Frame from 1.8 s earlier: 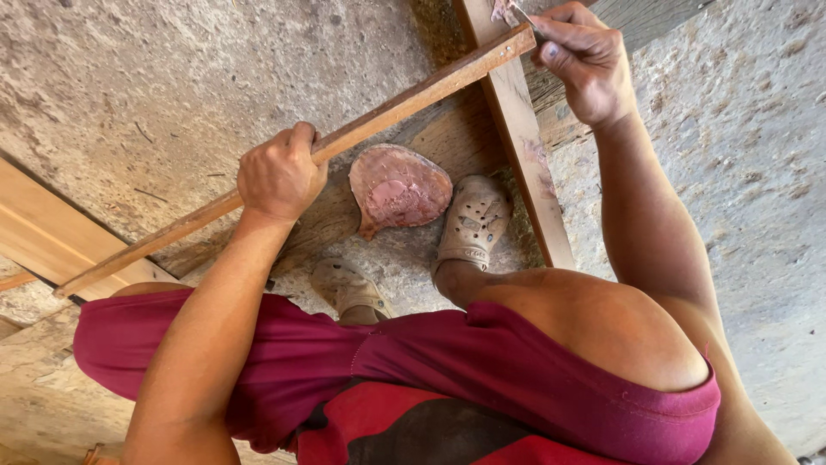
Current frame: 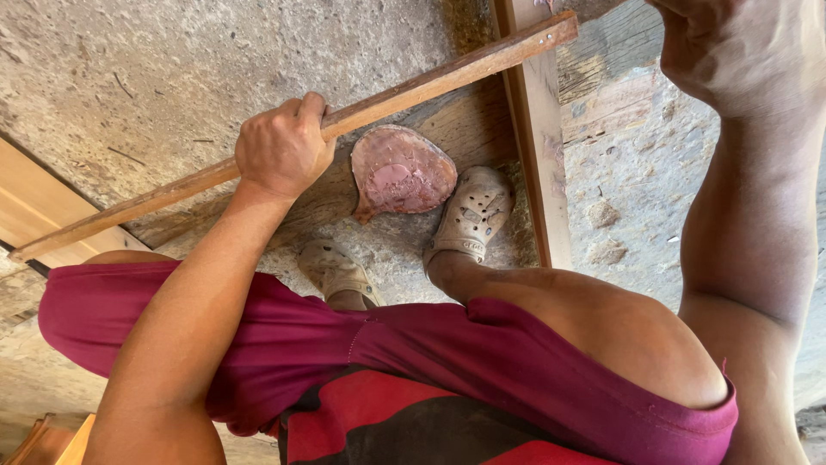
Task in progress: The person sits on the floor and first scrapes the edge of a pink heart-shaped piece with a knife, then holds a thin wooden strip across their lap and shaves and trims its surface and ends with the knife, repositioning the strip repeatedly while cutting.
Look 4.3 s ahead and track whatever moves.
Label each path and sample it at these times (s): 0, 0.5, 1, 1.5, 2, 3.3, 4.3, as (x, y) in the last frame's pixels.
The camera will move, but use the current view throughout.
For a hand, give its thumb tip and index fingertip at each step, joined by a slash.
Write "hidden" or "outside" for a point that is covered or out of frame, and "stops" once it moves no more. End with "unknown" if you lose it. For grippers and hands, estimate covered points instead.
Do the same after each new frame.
small metal putty knife: hidden (594, 6) (594, 4) (583, 21) (551, 46) (540, 18) (560, 36)

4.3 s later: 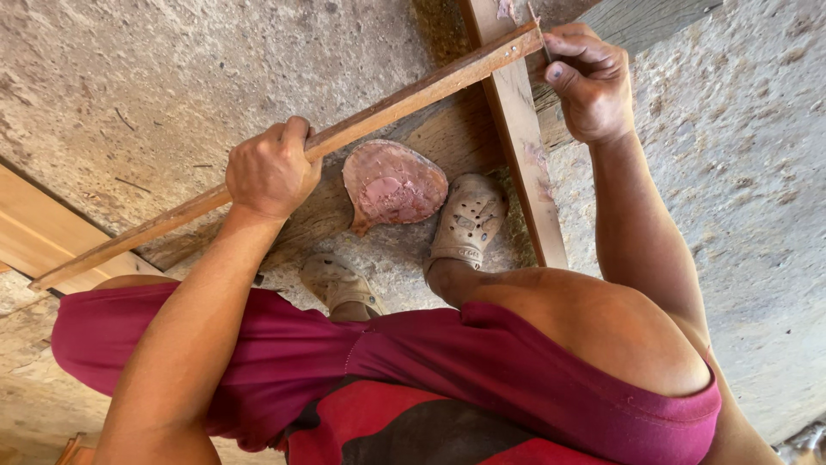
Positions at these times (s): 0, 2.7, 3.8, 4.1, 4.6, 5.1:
small metal putty knife: (539, 34) (568, 7) (535, 54) (525, 56) (522, 57) (529, 41)
right hand: (547, 70)/(550, 46) outside/(616, 5) (547, 90)/(543, 65) (533, 86)/(530, 60) (527, 90)/(531, 63) (534, 69)/(540, 36)

